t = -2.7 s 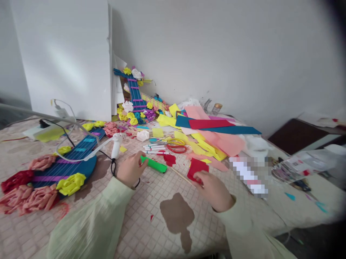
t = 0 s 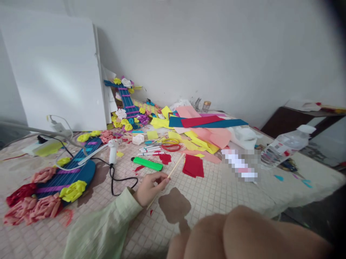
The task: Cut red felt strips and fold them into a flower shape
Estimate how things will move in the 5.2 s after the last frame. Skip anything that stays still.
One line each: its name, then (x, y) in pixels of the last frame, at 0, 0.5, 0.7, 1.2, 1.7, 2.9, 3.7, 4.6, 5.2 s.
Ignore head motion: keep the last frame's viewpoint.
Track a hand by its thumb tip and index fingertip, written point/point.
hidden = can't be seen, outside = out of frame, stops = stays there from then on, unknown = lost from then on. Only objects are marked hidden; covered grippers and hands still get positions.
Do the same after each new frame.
thin wooden stick: (168, 178) (167, 177) (167, 179) (168, 173) (167, 175) hidden hidden (161, 155) (152, 159)
red felt piece: (194, 165) (194, 165) (194, 165) (194, 165) (193, 165) (189, 155) (156, 148) (169, 187) (167, 187)
left hand: (168, 179)/(170, 183) (169, 179)/(169, 182) (169, 179)/(169, 183) (167, 177)/(168, 180) (165, 176)/(167, 178) (173, 164)/(174, 143) (151, 156)/(151, 152) (168, 184)/(173, 183) (152, 160)/(153, 159)

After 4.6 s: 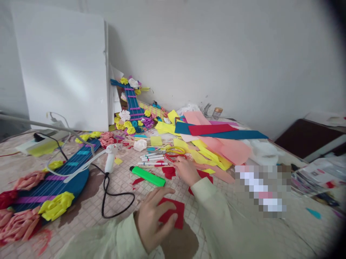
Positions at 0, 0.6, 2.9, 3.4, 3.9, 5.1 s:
thin wooden stick: (164, 166) (154, 174) (166, 195) (152, 171) (164, 171) hidden
red felt piece: (172, 212) (169, 212) (169, 212) (169, 212) (170, 212) (161, 181)
left hand: (172, 214)/(178, 212) (154, 178)/(155, 175) (162, 186)/(159, 189) (147, 177)/(148, 172) (162, 201)/(167, 195) (155, 181)/(152, 176)
right hand: (175, 165)/(174, 167) (175, 177)/(172, 178) unknown

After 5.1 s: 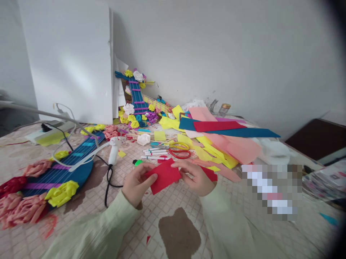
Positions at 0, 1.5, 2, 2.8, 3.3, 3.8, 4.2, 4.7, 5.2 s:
red felt piece: (164, 176) (162, 176) (164, 176) (165, 176) (167, 178) (168, 180) (169, 180) (169, 180) (167, 173)
left hand: (158, 175)/(155, 170) (167, 182)/(162, 170) (166, 181)/(167, 179) (166, 181)/(168, 180) (168, 185)/(169, 187) (170, 188)/(170, 189) (171, 189)/(170, 189) (173, 189)/(170, 190) (169, 183)/(167, 184)
right hand: (182, 173)/(173, 168) (172, 174)/(172, 165) (174, 172)/(174, 163) (174, 173)/(175, 163) (173, 173)/(175, 163) (173, 172)/(175, 164) (173, 172)/(175, 165) (174, 171)/(176, 165) (167, 180)/(169, 170)

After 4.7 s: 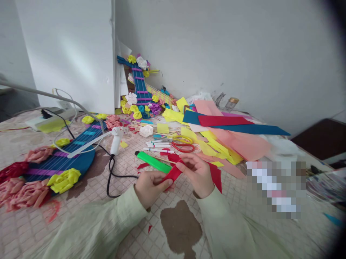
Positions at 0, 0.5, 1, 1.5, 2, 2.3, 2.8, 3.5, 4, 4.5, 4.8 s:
red felt piece: (174, 173) (171, 166) (171, 167) (175, 170) (175, 172) (175, 171) (172, 167) (174, 170) (172, 168) (171, 172) (170, 173)
left hand: (177, 182)/(174, 183) (173, 175)/(171, 177) (175, 179)/(171, 179) (177, 185)/(175, 185) (178, 189)/(176, 189) (175, 179)/(174, 185) (170, 175)/(171, 180) (174, 178)/(173, 184) (171, 176)/(172, 180) (177, 182)/(175, 180) (178, 180)/(175, 190)
right hand: (178, 164)/(180, 158) (171, 172)/(172, 162) (173, 170)/(173, 166) (173, 168)/(170, 169) (175, 166)/(171, 166) (174, 168)/(171, 170) (171, 172)/(172, 176) (183, 160)/(181, 161) (173, 169)/(174, 170) (178, 164)/(177, 165) (178, 165)/(176, 166)

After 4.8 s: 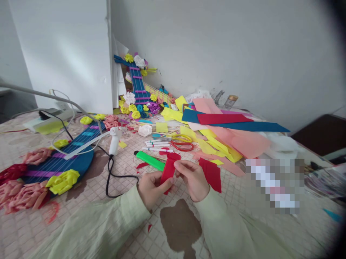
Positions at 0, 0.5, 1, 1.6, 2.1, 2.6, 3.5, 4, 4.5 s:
red felt piece: (169, 173) (174, 170) (167, 170) (160, 169) (159, 166) (158, 165) (160, 148) (163, 130) (165, 129)
red and yellow scissors: (180, 142) (180, 142) (180, 142) (180, 142) (177, 141) (215, 126) (210, 141) (225, 140) (194, 156)
left hand: (177, 179)/(174, 189) (176, 183)/(174, 191) (168, 174)/(169, 172) (166, 171)/(168, 176) (165, 167)/(166, 172) (165, 166)/(165, 168) (171, 160)/(170, 157) (177, 132)/(175, 137) (179, 130)/(176, 133)
right hand: (176, 164)/(175, 165) (180, 160)/(178, 161) (178, 163)/(177, 164) (182, 142)/(180, 136) (178, 145)/(178, 138) (189, 136)/(193, 136) (177, 151)/(184, 149) (191, 146)/(190, 146) (173, 165)/(176, 160)

